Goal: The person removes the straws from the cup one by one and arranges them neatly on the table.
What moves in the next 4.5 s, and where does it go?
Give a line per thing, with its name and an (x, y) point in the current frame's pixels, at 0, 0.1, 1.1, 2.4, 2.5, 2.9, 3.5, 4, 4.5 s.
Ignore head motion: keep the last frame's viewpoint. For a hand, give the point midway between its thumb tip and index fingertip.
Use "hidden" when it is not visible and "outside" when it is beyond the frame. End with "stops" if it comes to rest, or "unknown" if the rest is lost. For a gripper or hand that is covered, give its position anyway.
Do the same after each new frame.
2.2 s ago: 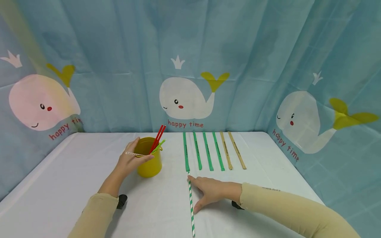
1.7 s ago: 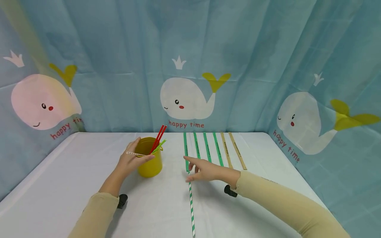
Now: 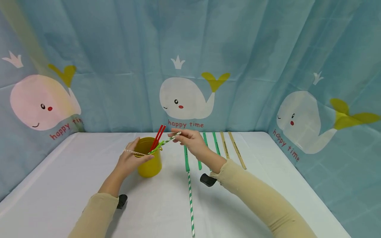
olive green and white striped straw: (163, 143) (165, 143) (206, 151) (207, 187) (207, 188) (208, 195) (208, 202) stops
right hand: (169, 134) (171, 134) (207, 129) (199, 169) (199, 170) (199, 178) (198, 185) (200, 189) (198, 188)

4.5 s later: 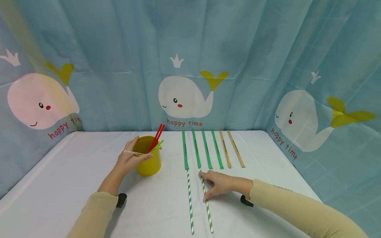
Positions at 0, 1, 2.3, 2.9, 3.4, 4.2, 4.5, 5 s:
lime green straw: (155, 148) (155, 148) (165, 143) (194, 136) (212, 157) (219, 189) (221, 198) (221, 200)
right hand: (197, 186) (162, 147) (170, 136) (202, 120) (208, 134) (209, 169) (209, 178) (208, 182)

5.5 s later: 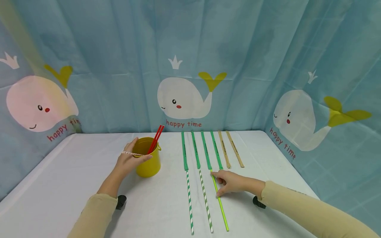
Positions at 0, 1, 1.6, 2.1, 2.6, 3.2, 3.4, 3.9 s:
red straw: (155, 143) (155, 143) (155, 143) (156, 144) (163, 137) (185, 128) (195, 131) (215, 146)
right hand: (209, 186) (176, 146) (155, 134) (153, 136) (164, 127) (193, 115) (199, 115) (209, 129)

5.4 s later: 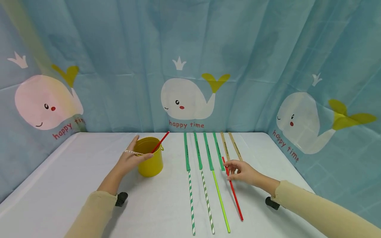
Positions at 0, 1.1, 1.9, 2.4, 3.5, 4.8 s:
red straw: (232, 188) (236, 200) (234, 202) stops
red straw: (158, 145) (158, 145) (158, 145) (158, 145) (158, 147) (197, 129)
right hand: (222, 173) (224, 183) (217, 172) (193, 150) (156, 138) (206, 119)

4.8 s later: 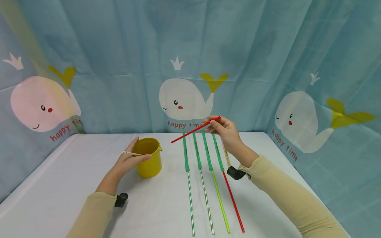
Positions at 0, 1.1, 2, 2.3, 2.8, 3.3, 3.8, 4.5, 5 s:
red straw: (196, 130) (237, 165) (244, 195) (245, 200) stops
right hand: (204, 119) (230, 146) (231, 180) (230, 185) (230, 183) (232, 185) (227, 174) (176, 153) (134, 150)

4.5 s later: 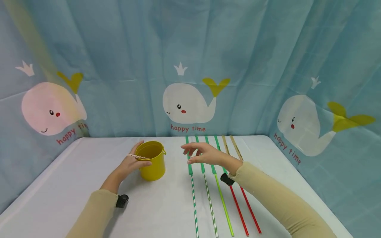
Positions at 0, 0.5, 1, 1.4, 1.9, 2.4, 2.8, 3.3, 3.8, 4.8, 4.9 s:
white patterned straw: (141, 157) (141, 157) (140, 158) (155, 150) (167, 143) (183, 135) (207, 144) (222, 159) (239, 158) (258, 184) (260, 188)
right hand: (180, 156) (139, 153) (130, 159) (148, 149) (167, 134) (189, 124) (204, 124) (214, 137) (231, 142) (246, 169) (246, 172)

